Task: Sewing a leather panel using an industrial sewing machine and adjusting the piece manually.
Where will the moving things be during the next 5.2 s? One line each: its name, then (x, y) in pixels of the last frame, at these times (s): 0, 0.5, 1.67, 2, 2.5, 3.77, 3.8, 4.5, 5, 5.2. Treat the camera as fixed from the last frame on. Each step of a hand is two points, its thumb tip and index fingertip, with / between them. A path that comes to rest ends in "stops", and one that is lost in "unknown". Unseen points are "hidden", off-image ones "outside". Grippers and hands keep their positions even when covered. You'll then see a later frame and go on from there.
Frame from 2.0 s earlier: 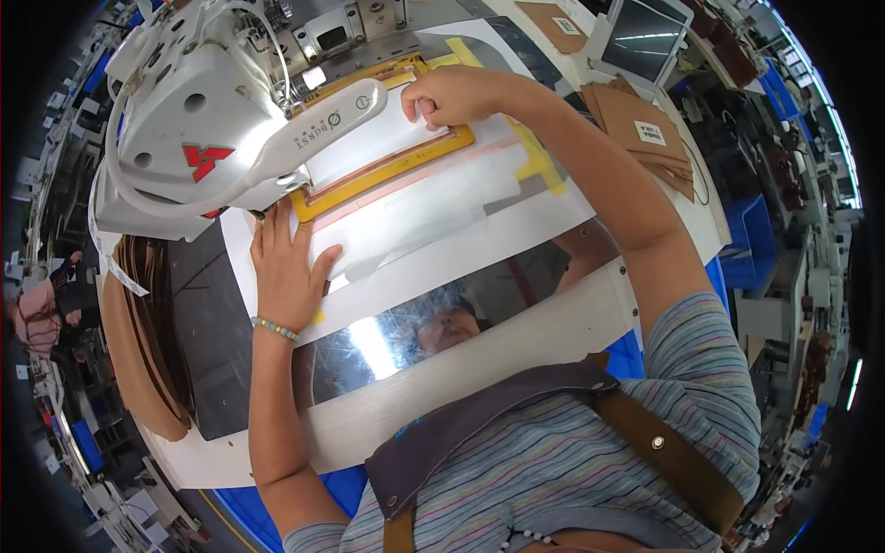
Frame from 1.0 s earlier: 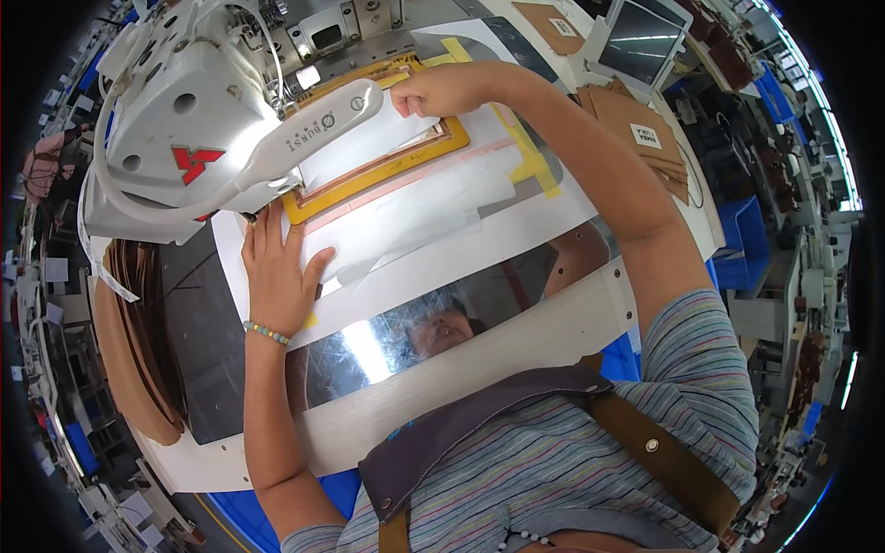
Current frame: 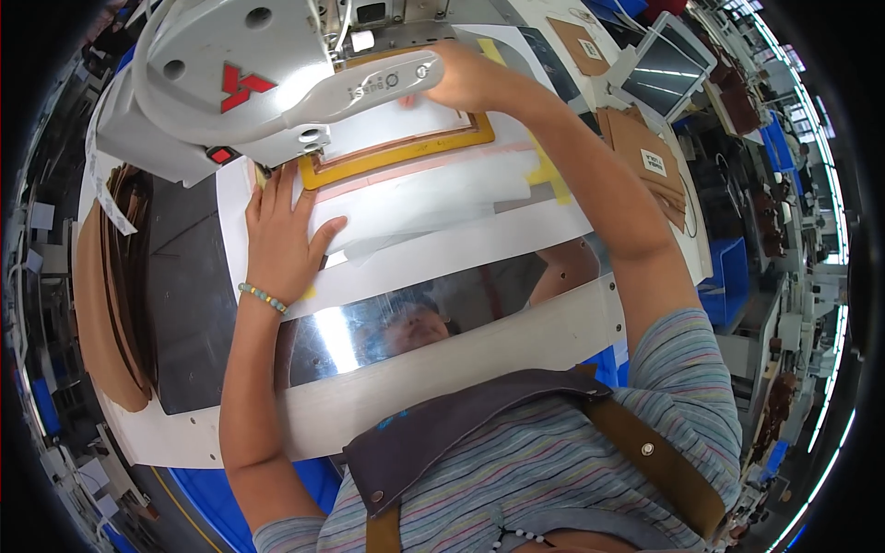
large brown leather panel: (97, 304) (97, 304) (97, 304) (97, 304) (88, 314) (202, 244) (201, 244) (294, 179) (401, 121) (407, 120)
left hand: (337, 218)/(311, 170) (335, 216)/(296, 166) (372, 258)/(350, 205) (372, 247)/(354, 210) (112, 252)/(103, 252) (214, 314)/(212, 298) (209, 319)/(207, 305) (205, 267)/(211, 244) (286, 223)/(298, 196) (287, 228)/(279, 190)
right hand: (416, 87)/(411, 97) (412, 140)/(381, 134) (470, 235)/(473, 177) (437, 226)/(432, 183) (467, 206)/(446, 188) (332, 236)/(320, 231) (320, 234)/(309, 229) (431, 184)/(434, 186) (538, 149)/(529, 132) (516, 174)/(520, 134)

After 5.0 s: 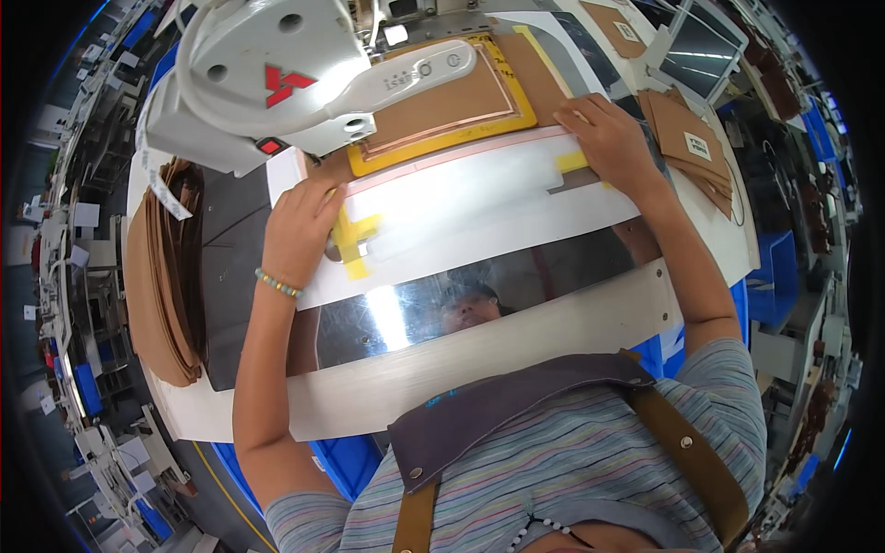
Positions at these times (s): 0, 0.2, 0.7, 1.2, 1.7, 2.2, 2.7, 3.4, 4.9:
large brown leather panel: (436, 111) (448, 108) (436, 112) (424, 115) (443, 116) (559, 126) stops
small brown pocket piece with white label: (689, 142) (689, 142) (689, 142) (689, 142) (689, 142) (686, 135) (603, 66) (408, 119) (391, 119)
left hand: (329, 213)/(341, 187) (331, 217)/(322, 182) (331, 227)/(324, 191) (344, 223)/(323, 187) (331, 228)/(325, 191) (319, 221)/(313, 188) (285, 200)/(287, 175) (347, 152)/(359, 120) (303, 138)/(311, 121)
right hand: (575, 132)/(565, 115) (554, 158)/(555, 118) (559, 157)/(554, 122) (564, 156)/(554, 124) (559, 161)/(554, 124) (695, 123)/(695, 110) (602, 62)/(596, 59) (414, 106)/(408, 106) (395, 146)/(360, 159)

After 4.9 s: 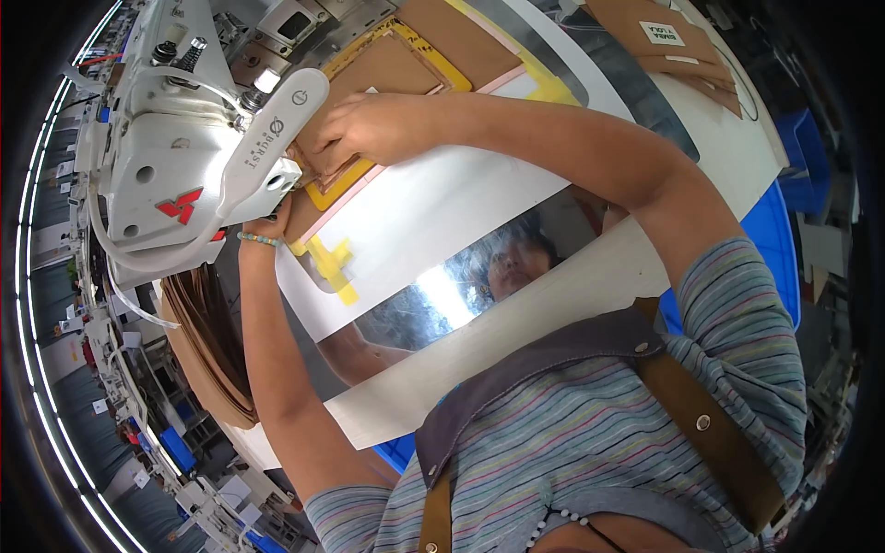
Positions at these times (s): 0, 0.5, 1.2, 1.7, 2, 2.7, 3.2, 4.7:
small brown pocket piece with white label: (346, 127) (347, 122) (368, 136) (397, 157) (405, 168) (406, 158) stops
left hand: (281, 169)/(283, 151) (289, 150)/(291, 130) (287, 185)/(282, 169) (294, 215)/(289, 201) (309, 240)/(310, 225) (339, 244)/(339, 229) stops
right hand: (356, 153)/(329, 177) (356, 153)/(332, 168) (349, 133)/(325, 139) (356, 157)/(341, 168) (367, 170)/(350, 180) (406, 207)/(384, 219) (409, 203)/(383, 219) (418, 205)/(382, 232)

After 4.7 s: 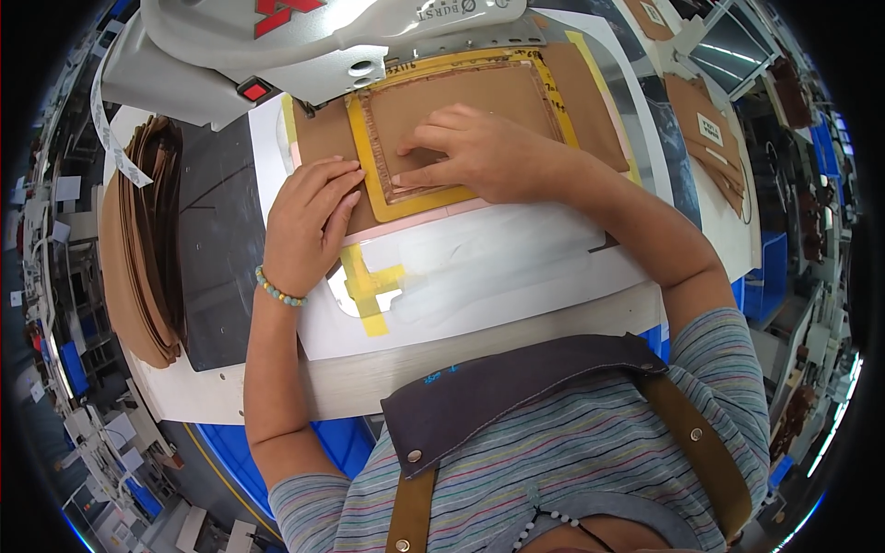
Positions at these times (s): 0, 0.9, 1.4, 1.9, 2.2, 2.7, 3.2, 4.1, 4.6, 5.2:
red and black thread snips: hidden hidden hidden hidden hidden hidden hidden (748, 173) (805, 131) (655, 137)
right hand: (449, 178)/(402, 192) (447, 165)/(427, 162) (434, 164)/(404, 135) (433, 162)/(408, 120) (434, 162)/(409, 122) (432, 165)/(408, 123) (524, 116)/(507, 79) (780, 186)/(777, 188) unknown

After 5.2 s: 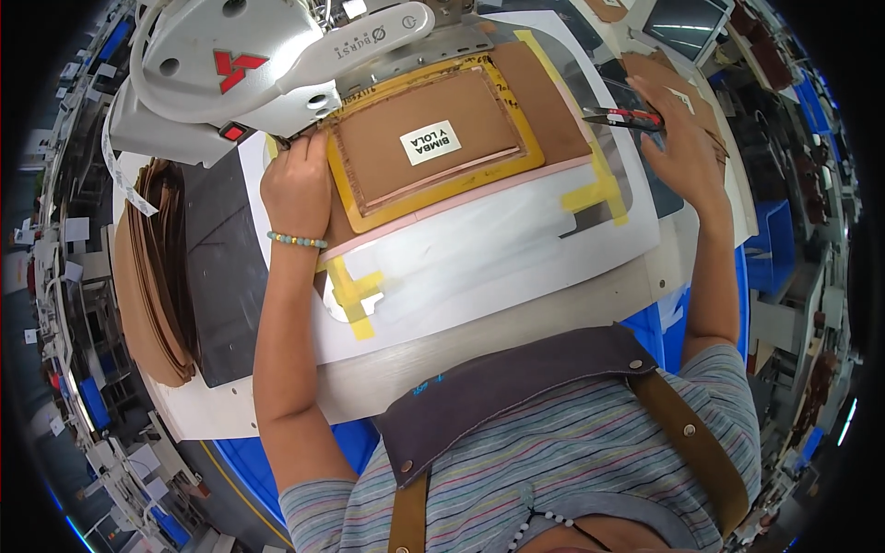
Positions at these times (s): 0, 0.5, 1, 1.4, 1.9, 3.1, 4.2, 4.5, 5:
red and black thread snips: (626, 119) (618, 121) (399, 122) (364, 121) (409, 98) (603, 127) stops
left hand: (316, 153)/(320, 133) (318, 151)/(322, 134) (318, 153)/(322, 135) (323, 150)/(327, 132) (326, 147)/(326, 136) (319, 151)/(320, 141) (323, 149)/(324, 139) (332, 149)/(329, 140) (340, 174)/(335, 165)
right hand: (647, 136)/(634, 78) (631, 133)/(627, 114) (406, 132)/(416, 119) (365, 136)/(382, 121) (404, 111)/(421, 100) (658, 66)/(678, 64) (660, 33)/(686, 35) (665, 41)/(687, 36) (680, 58)/(703, 53)

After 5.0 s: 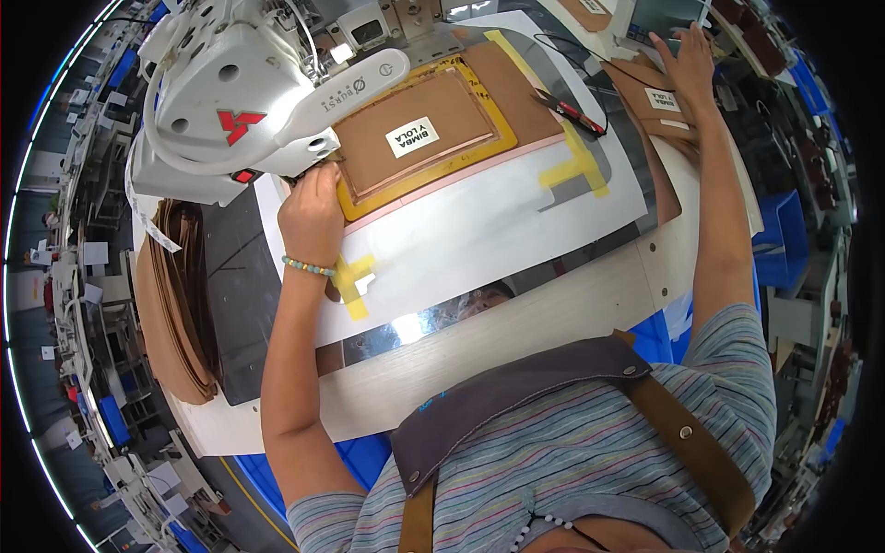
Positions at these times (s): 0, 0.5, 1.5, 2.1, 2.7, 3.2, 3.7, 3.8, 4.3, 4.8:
left hand: (336, 176)/(332, 169) (339, 200)/(338, 191) (320, 226)/(320, 209) (348, 236)/(343, 203) (353, 232)/(347, 201) (354, 231)/(344, 199) (357, 240)/(349, 211) (360, 245)/(351, 216) (371, 276)/(365, 247) (374, 297)/(371, 267)
right hand: (655, 39)/(678, 30) (666, 52)/(691, 44) (672, 49)/(694, 36) (398, 152)/(367, 158) (390, 159)/(367, 168) (388, 159)/(366, 169) (392, 163)/(363, 165) (391, 163)/(361, 158) (400, 177)/(370, 170) (412, 194)/(382, 188)

